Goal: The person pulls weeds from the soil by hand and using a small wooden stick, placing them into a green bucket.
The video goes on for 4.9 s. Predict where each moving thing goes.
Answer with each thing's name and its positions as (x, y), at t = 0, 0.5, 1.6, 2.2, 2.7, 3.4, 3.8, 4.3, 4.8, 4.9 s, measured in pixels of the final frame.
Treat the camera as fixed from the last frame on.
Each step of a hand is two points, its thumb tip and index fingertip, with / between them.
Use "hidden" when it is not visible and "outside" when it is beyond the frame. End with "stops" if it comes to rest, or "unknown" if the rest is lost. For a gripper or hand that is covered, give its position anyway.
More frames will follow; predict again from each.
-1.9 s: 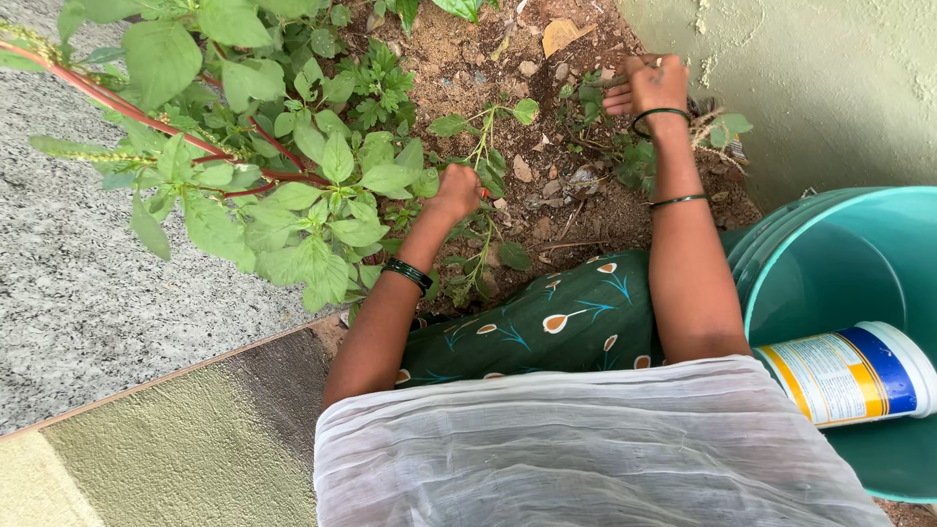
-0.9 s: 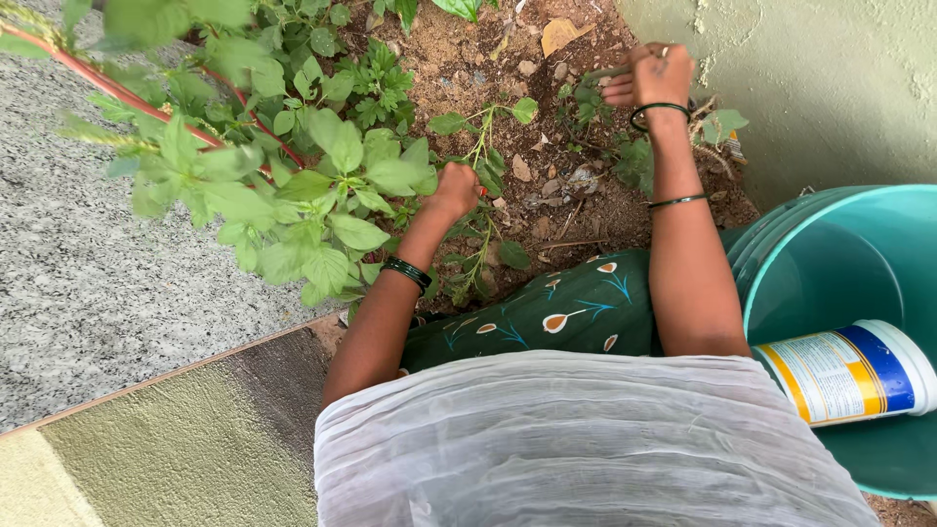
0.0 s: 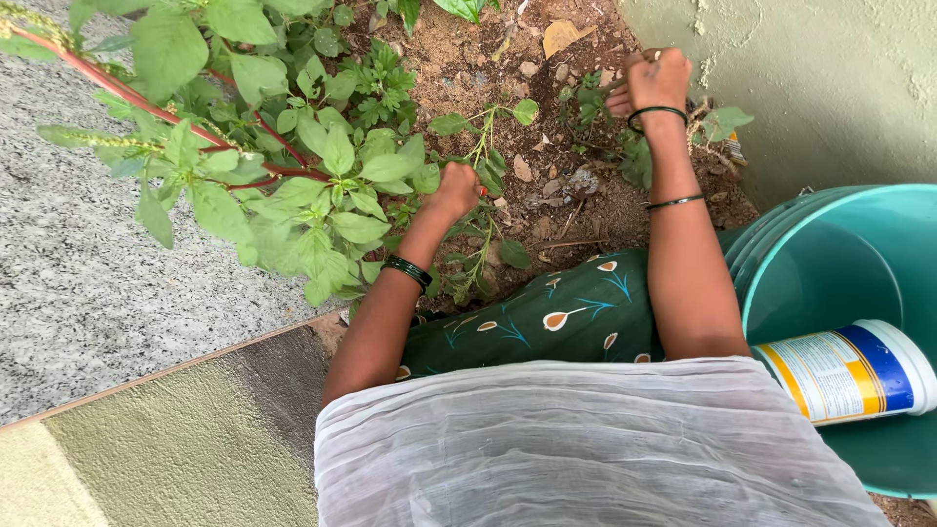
small stick-like weeding tool: (641, 67) (639, 68) (673, 58) (680, 52) (676, 38) (554, 129) (568, 121) (546, 124) (531, 131) (538, 119)
weed bunch with dry seed stalks: (688, 135) (682, 143) (690, 149) (689, 149) (689, 151) (672, 149) (671, 151) (667, 152) stops
left hand: (472, 192)/(470, 190) (468, 190)/(469, 195) (472, 196)/(471, 198) (469, 199)/(474, 196) (469, 199)/(474, 195) (493, 224)/(493, 199) (490, 246)/(468, 225) (506, 186)/(501, 170) (506, 191)/(503, 166) (507, 205)/(500, 174)
right hand: (637, 62)/(622, 74) (634, 56)/(626, 66) (692, 29)/(703, 44) (682, 44)/(688, 47) (685, 19)/(690, 24) (555, 112)/(559, 110) (574, 108)/(573, 121) (548, 107)/(558, 112) (521, 140)/(530, 133) (525, 133)/(534, 127)

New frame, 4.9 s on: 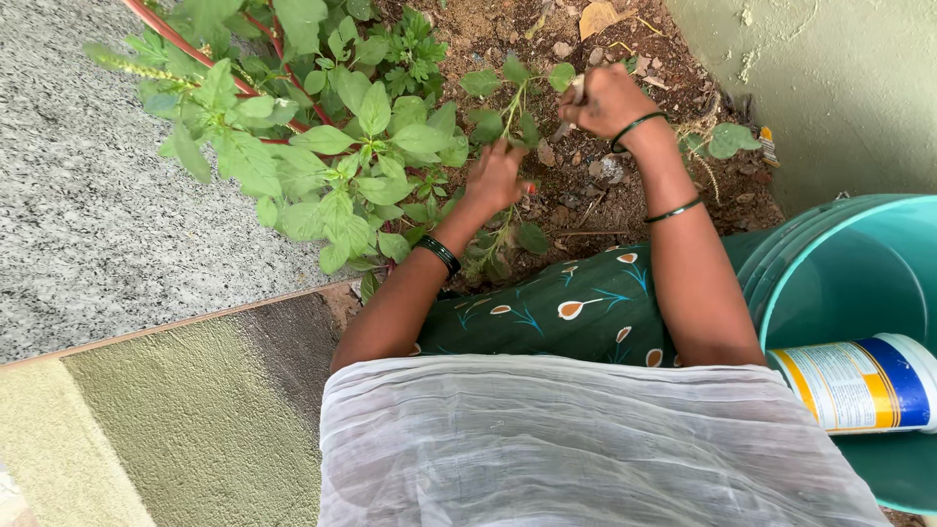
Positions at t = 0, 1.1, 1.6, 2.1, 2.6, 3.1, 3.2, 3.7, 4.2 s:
small stick-like weeding tool: (571, 102) (534, 126) (547, 124) (556, 109) (566, 119) (543, 139) (519, 150) (501, 161) (505, 156)
leafy green weed sprigs: (508, 158) (474, 139) (477, 139) (480, 132) (474, 116) stops
small reddish stone: hidden (531, 159) (531, 159) (531, 159) (514, 194) (507, 198) (486, 213) (446, 238) (446, 238)
left hand: (530, 190)/(526, 157) (454, 193)/(467, 167) (446, 183)/(464, 160) (467, 192)/(473, 166) (457, 158)/(465, 139) (458, 151)/(459, 135) (458, 151)/(458, 133) (458, 149)/(463, 139) (470, 155)/(466, 147)
right hand: (557, 116)/(566, 111) (543, 123)/(534, 121) (559, 117)/(546, 122) (563, 102)/(554, 101) (581, 95)/(563, 106) (546, 118)/(540, 127) (524, 128)/(521, 136) (503, 144)/(498, 151) (500, 144)/(497, 149)

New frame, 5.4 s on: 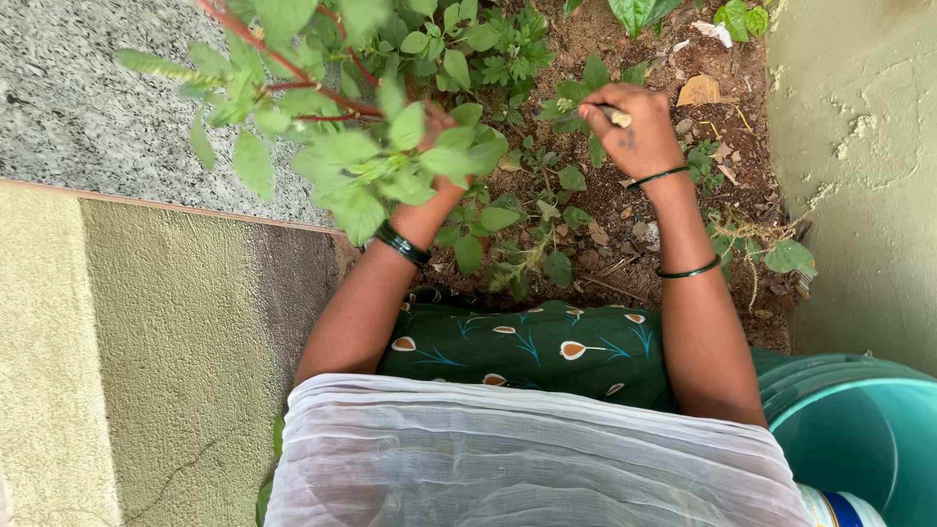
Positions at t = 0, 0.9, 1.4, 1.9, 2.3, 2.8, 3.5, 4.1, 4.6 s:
small stick-like weeding tool: (603, 111) (520, 115) (563, 100) (600, 83) (600, 79) (606, 77) (635, 72) (645, 83) (623, 97)
weed bunch with dry seed stalks: (750, 244) (739, 227) (768, 228) (793, 211) (802, 220) (806, 224) (811, 222) (816, 228) (819, 221)
left hand: (450, 130)/(443, 105) (424, 143)/(414, 151) (483, 112)/(472, 112) (484, 192)/(478, 178) (521, 187)/(518, 163) (507, 190)/(491, 176) (509, 193)/(496, 172) (519, 200)/(501, 173) (527, 191)/(519, 167)
right hand: (588, 107)/(583, 105) (515, 124)/(513, 119) (558, 103)/(550, 100) (595, 81)/(585, 82) (614, 74)/(599, 82) (617, 70)/(607, 79) (641, 67)/(631, 73) (636, 83)/(629, 86) (640, 76)/(632, 83)

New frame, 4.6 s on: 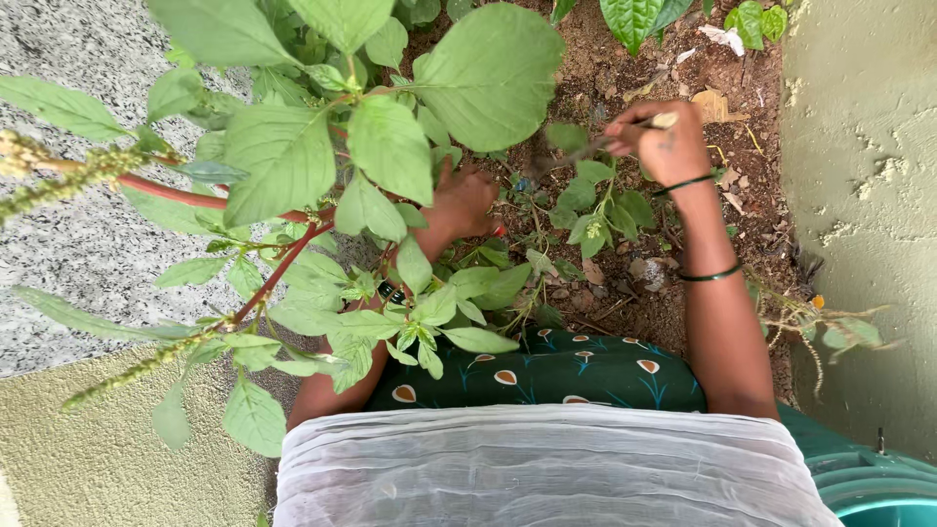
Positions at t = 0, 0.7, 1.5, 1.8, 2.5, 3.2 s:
small stick-like weeding tool: (603, 142) (689, 174) (813, 174) (727, 147) (736, 164) (724, 159)
leafy green weed sprigs: (549, 234) (600, 211) (566, 234) (565, 232) stops
weed bunch with dry seed stalks: (805, 321) (821, 316) (874, 356) (850, 351) (854, 344) (843, 344)
left hand: (494, 232)/(486, 200) (634, 260)/(652, 207) (569, 231)/(591, 214) (587, 228)/(594, 203) (570, 230)/(587, 206) (573, 232)/(584, 210)
right hand: (624, 121)/(614, 126) (707, 165)/(688, 165) (824, 152)/(815, 161) (740, 138)/(737, 138) (754, 137)/(747, 148) (723, 142)/(714, 156)

